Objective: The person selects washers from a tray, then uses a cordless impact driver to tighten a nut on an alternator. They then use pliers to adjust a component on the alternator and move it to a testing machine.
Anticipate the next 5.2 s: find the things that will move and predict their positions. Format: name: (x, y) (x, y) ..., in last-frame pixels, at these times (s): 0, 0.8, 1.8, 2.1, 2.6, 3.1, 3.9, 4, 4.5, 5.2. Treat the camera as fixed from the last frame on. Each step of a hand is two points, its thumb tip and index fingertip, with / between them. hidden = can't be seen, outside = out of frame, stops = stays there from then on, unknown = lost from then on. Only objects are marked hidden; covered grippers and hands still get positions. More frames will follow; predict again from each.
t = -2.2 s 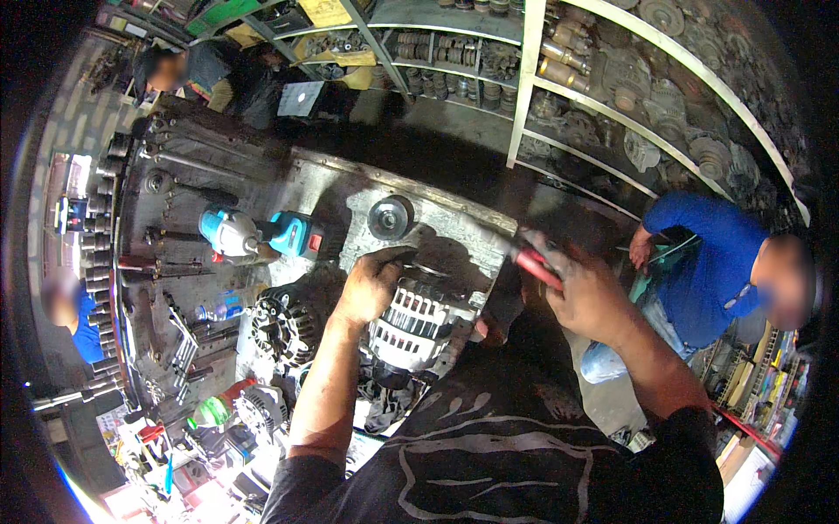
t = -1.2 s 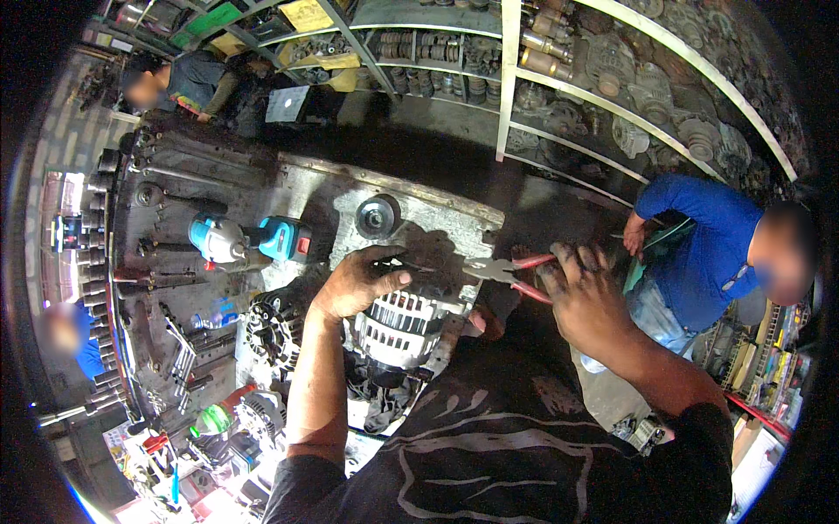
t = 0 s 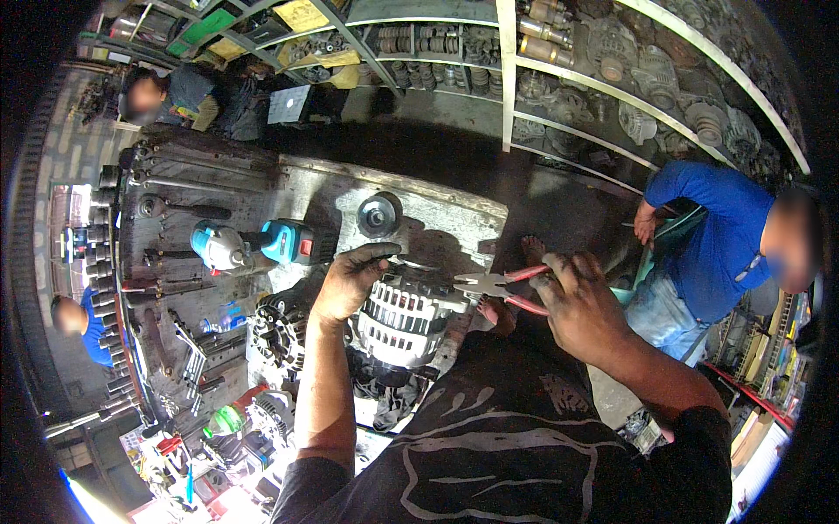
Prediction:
red-handled pliers: (502, 287) (487, 289) (476, 299) (508, 281) (483, 296) (473, 298) (476, 289) (488, 279) (477, 295) (499, 270)
silver alternator with black band: (401, 318) (403, 322) (417, 330) (409, 322) (406, 320) (410, 326) (413, 323) (413, 321) (408, 322) (417, 321)
left hand: (387, 265)/(395, 252) (404, 276)/(399, 256) (407, 274)/(407, 258) (394, 264)/(396, 254) (397, 265)/(393, 254) (403, 269)/(404, 253) (398, 267)/(403, 254) (395, 266)/(400, 254) (394, 258)/(396, 255) (399, 273)/(381, 251)
right hand: (555, 307)/(544, 279) (537, 310)/(527, 281) (526, 319)/(489, 278) (559, 309)/(523, 250) (542, 313)/(505, 265) (513, 309)/(484, 268) (528, 310)/(490, 253) (543, 304)/(507, 245) (531, 309)/(500, 262) (547, 300)/(519, 236)

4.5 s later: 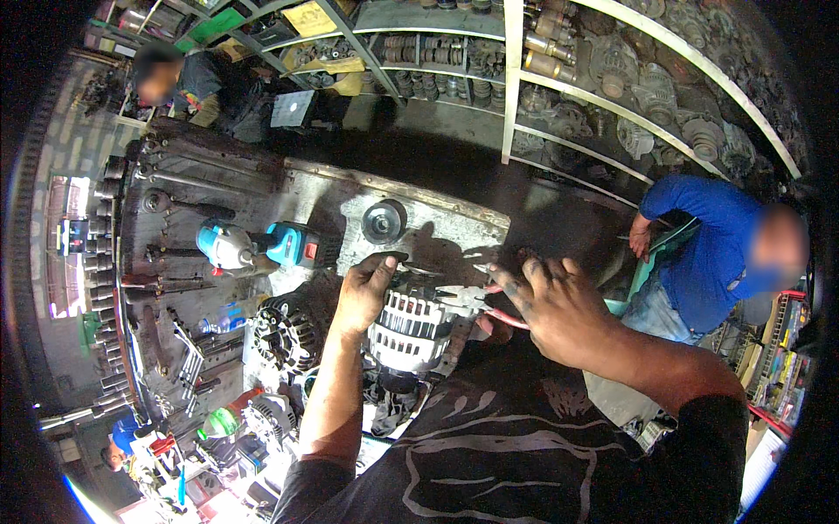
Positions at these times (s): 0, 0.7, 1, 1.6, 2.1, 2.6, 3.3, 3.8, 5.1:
red-handled pliers: (481, 301) (503, 276) (461, 234) (449, 218) stops
silver alternator with black band: (410, 327) (420, 326) (411, 316) (414, 313) (410, 317) (416, 318) (435, 299) (405, 310) (425, 316)
left hand: (399, 264)/(400, 261) (403, 278)/(385, 258) (384, 342)/(351, 328) (382, 358)/(375, 355) (380, 358)/(374, 355) (367, 384)/(368, 365) (407, 355)/(409, 351) (408, 380)/(383, 376) (385, 367)/(400, 363)
right hand: (532, 316)/(504, 270) (547, 307)/(521, 245) (471, 260)/(457, 212) (427, 269)/(428, 275) (493, 253)/(485, 253) (485, 274)/(458, 249) (418, 241)/(424, 265) (389, 249)/(393, 269) (402, 267)/(413, 277)

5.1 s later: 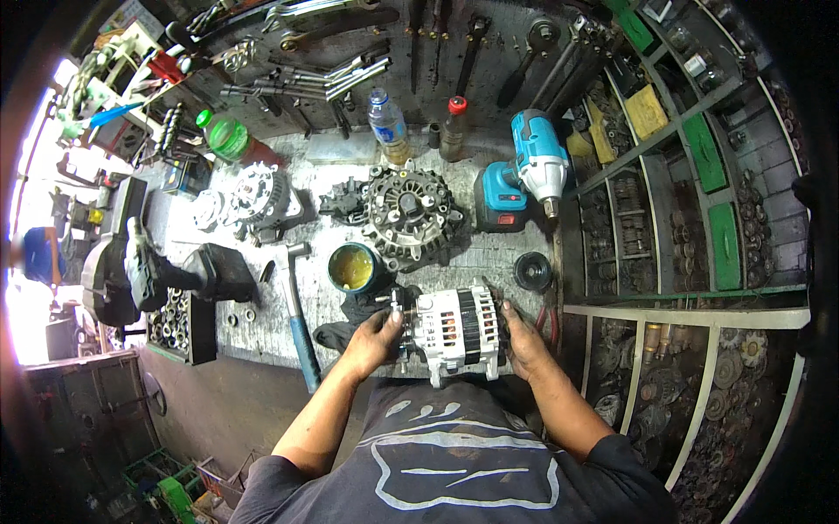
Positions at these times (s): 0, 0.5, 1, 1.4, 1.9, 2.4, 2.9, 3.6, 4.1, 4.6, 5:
silver alternator with black band: (454, 327) (471, 345) (411, 406) (323, 448) (269, 458) (188, 454) (140, 484) (117, 481) (108, 477) (112, 468) (126, 483)
left hand: (397, 315)/(392, 317) (440, 383)/(401, 344) (369, 418)/(353, 416) (298, 459)/(296, 460) (252, 469)/(256, 469) (192, 475)/(197, 474) (158, 501)/(156, 491) (120, 493)/(124, 497) (109, 491)/(114, 491) (121, 507)/(122, 513) (119, 502)/(121, 509)
right hand: (505, 301)/(486, 304) (534, 305)/(490, 300) (444, 360)/(417, 361) (330, 412)/(329, 415) (266, 426)/(271, 433) (169, 428)/(178, 431) (123, 482)/(122, 469) (105, 464)/(117, 471) (98, 459)/(103, 462) (112, 474)/(118, 476) (123, 486)/(129, 487)

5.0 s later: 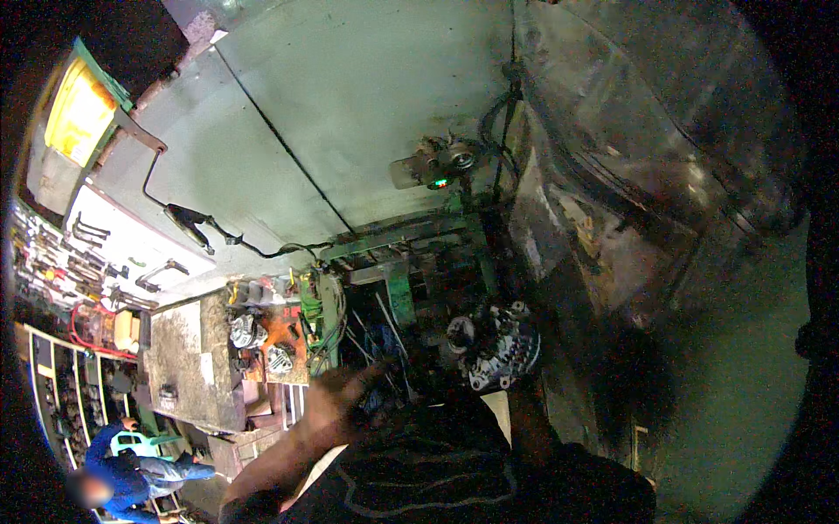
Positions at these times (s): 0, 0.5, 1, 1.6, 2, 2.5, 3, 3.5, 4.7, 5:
silver alternator with black band: (498, 347) (468, 325) (457, 324) (446, 323) (436, 318) (435, 313) (431, 316) (431, 315) (431, 325) (435, 316)
metal T-handle clamp screw: (393, 330) (395, 337) (378, 379) (383, 376) (382, 339) (392, 352) (374, 345) (381, 355) (395, 336) (395, 336)
left hand: (386, 398)/(385, 349) (375, 408)/(367, 382) (376, 400)/(368, 370) (395, 373)/(385, 340) (398, 351)/(381, 304) (412, 353)/(386, 315) (386, 373)/(375, 329) (399, 353)/(377, 302) (396, 365)/(397, 332) (393, 360)/(403, 329)
right hand: (515, 322)/(503, 315) (501, 306)/(494, 301) (493, 311)/(489, 302) (482, 307)/(480, 297) (473, 311)/(472, 300) (471, 306)/(470, 296) (473, 308)/(473, 298) (468, 306)/(469, 295) (457, 325)/(470, 307) (468, 304)/(467, 295)

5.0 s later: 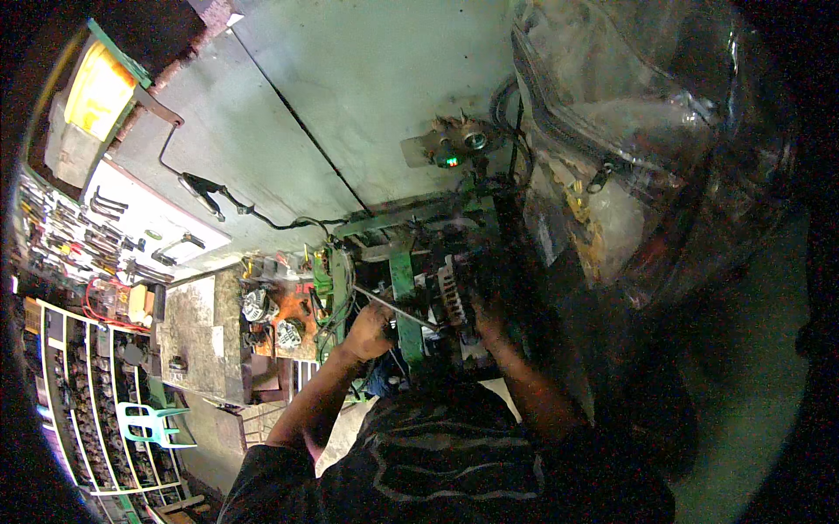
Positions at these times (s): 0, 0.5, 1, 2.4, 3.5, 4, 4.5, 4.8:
silver alternator with black band: (442, 296) (438, 302) hidden hidden hidden (411, 307) stops
metal T-handle clamp screw: (397, 309) (397, 309) (394, 292) (402, 286) (417, 289) (436, 309) (488, 275) (500, 242)
left hand: (396, 337)/(407, 305) (402, 333)/(406, 288) (396, 312)/(386, 275) (388, 303)/(427, 286) (385, 310)/(392, 300) (432, 328)/(432, 298) (482, 290)/(480, 284) (500, 255)/(498, 255)

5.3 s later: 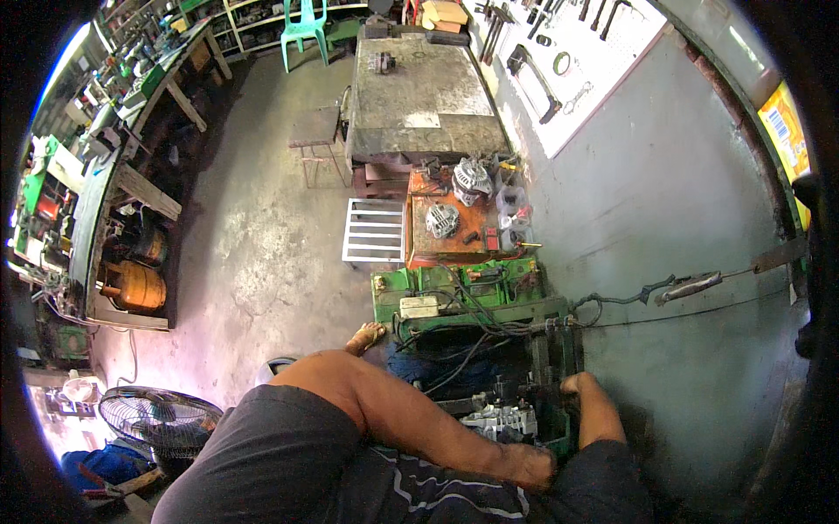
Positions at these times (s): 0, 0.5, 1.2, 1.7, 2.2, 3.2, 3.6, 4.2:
metal T-handle clamp screw: (544, 468) (531, 435) (525, 462) (520, 482) (518, 477) (512, 468) (509, 464) (516, 441)
left hand: (523, 481)/(522, 480) (495, 440)/(519, 435) (416, 204)/(416, 196) (402, 239)/(409, 229) (552, 430)/(591, 407) (513, 477)/(521, 473) (513, 473)/(521, 468) (516, 456)/(536, 449)
right hand: (558, 393)/(561, 396) (598, 399)/(610, 396) (574, 519)/outside (553, 467)/(566, 478) (628, 372)/(631, 366) (554, 344)/(556, 338) (570, 381)/(572, 377) (571, 454)/(572, 444)

